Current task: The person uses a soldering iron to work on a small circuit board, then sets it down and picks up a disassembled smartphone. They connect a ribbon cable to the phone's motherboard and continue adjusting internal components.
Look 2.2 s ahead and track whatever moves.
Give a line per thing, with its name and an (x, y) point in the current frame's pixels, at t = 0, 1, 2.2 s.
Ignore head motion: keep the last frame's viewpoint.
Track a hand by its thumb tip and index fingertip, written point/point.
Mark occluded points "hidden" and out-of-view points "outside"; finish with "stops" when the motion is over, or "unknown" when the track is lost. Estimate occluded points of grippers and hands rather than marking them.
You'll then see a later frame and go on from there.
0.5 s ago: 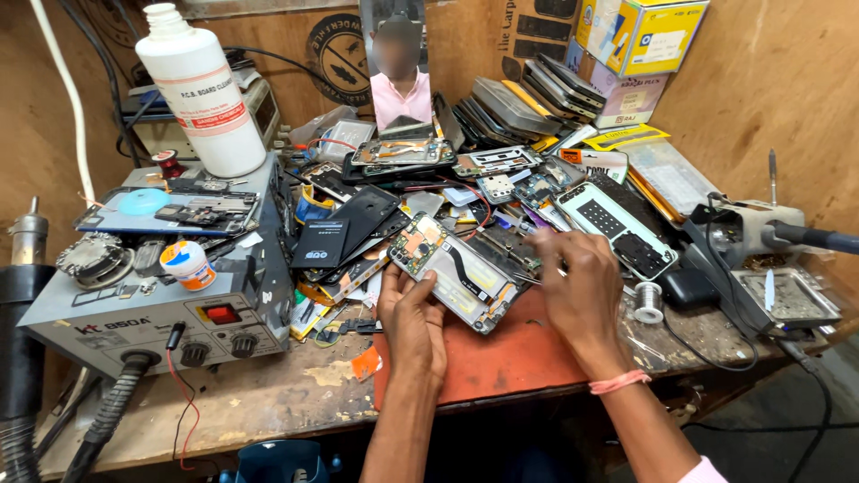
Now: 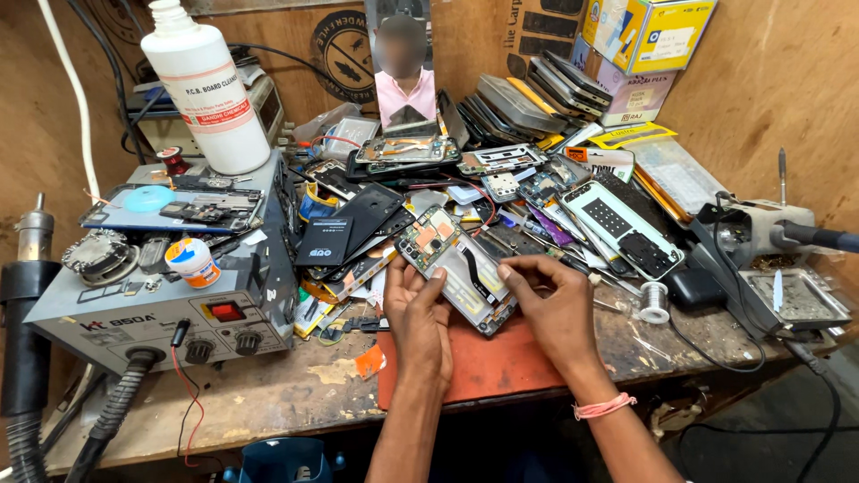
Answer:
right hand: (505, 271)/(504, 263) (522, 269)/(507, 265) (515, 288)/(500, 266)

